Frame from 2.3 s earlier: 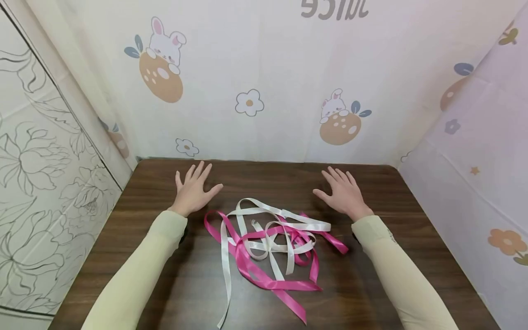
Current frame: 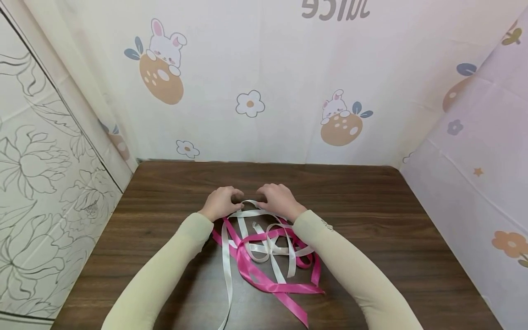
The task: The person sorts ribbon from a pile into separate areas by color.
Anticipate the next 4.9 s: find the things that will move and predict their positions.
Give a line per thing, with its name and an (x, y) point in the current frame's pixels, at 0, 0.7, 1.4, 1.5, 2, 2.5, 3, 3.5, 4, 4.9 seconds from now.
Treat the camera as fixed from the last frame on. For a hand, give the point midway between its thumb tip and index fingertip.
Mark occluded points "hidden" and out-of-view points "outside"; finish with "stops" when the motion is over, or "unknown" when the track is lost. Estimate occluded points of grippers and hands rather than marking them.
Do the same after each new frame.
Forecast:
white satin ribbon: (251, 202) (250, 203) (254, 198) (256, 198) (263, 190) (269, 183) (272, 180) (274, 177) (276, 176) (276, 173)
left hand: (251, 202) (252, 205) (251, 201) (250, 200) (249, 194) (247, 190) (238, 188) (224, 186) (212, 183) (214, 172)
right hand: (264, 200) (265, 205) (274, 197) (277, 196) (291, 189) (303, 180) (323, 173) (342, 171) (358, 171) (353, 173)

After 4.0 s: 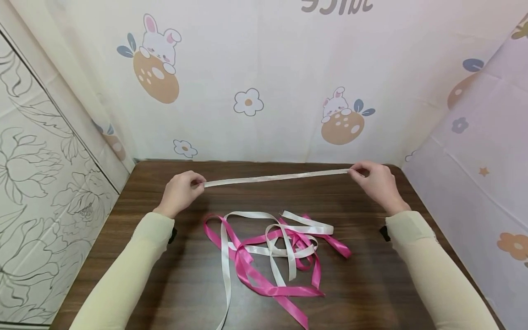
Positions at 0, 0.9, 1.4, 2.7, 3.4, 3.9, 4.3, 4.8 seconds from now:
left hand: (210, 185) (212, 173) (214, 172) (213, 173) (212, 162) (223, 172) (235, 190) (240, 203)
right hand: (360, 172) (355, 173) (347, 174) (344, 176) (354, 170) (341, 177) (320, 197) (298, 212)

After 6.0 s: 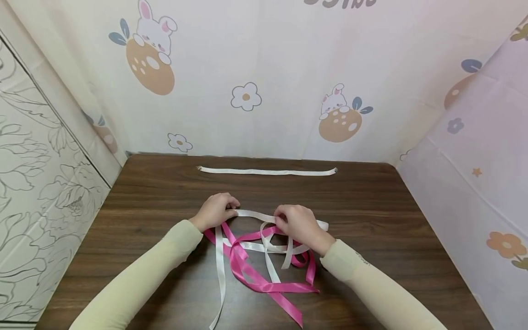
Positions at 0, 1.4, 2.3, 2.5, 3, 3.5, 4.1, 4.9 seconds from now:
white satin ribbon: (252, 214) (260, 200) (270, 190) (272, 189) (273, 185) (272, 184) (272, 182) (278, 181)
left hand: (246, 211) (249, 205) (235, 196) (228, 195) (213, 190) (200, 184) (194, 179) (200, 175)
right hand: (283, 220) (301, 204) (327, 188) (334, 187) (352, 185) (359, 185) (363, 186) (374, 185)

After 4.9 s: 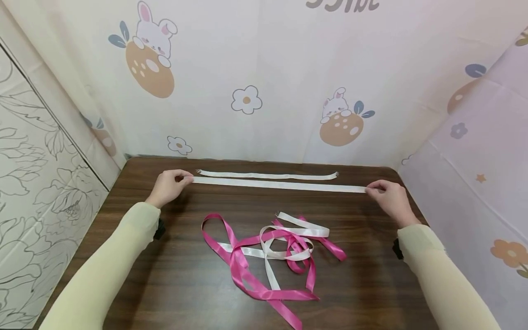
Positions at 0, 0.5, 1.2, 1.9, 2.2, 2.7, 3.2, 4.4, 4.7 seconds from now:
left hand: (199, 179) (203, 177) (204, 178) (206, 178) (205, 178) (205, 178) (203, 175) (214, 187) (214, 188)
right hand: (376, 190) (371, 188) (367, 188) (367, 183) (369, 182) (371, 182) (381, 176) (353, 191) (351, 191)

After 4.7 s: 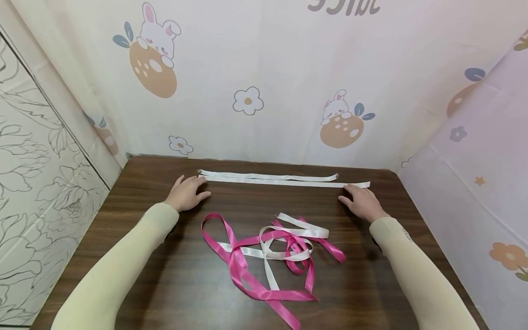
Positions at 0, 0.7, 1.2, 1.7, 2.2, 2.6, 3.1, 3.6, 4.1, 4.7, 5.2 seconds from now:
white satin ribbon: (270, 227) (270, 227) (270, 227) (270, 227) (270, 227) (270, 227) (267, 227) (268, 228) (268, 228) (273, 223) (280, 211)
left hand: (215, 187) (216, 184) (225, 191) (241, 199) (261, 214) (267, 223) (269, 232) (271, 236) (269, 236) (265, 231) (253, 218)
right hand: (351, 192) (353, 188) (343, 190) (322, 200) (299, 214) (287, 223) (279, 230) (280, 232) (282, 229) (296, 223) (316, 212)

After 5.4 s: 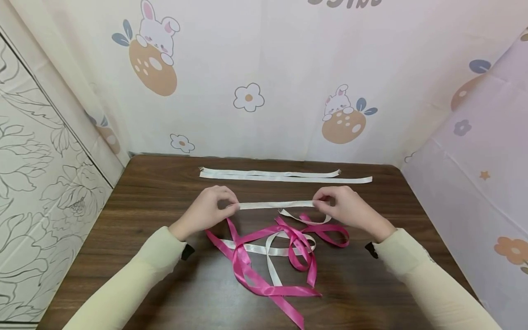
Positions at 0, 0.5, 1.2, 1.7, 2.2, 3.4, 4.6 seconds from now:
white satin ribbon: (282, 204) (280, 198) (274, 190) (270, 186) (272, 176) (273, 185) (274, 185)
left hand: (247, 209) (236, 197) (208, 178) (197, 176) (195, 168) (203, 180) (205, 179)
right hand: (324, 206) (320, 205) (328, 202) (346, 195) (361, 180) (360, 190) (360, 189)

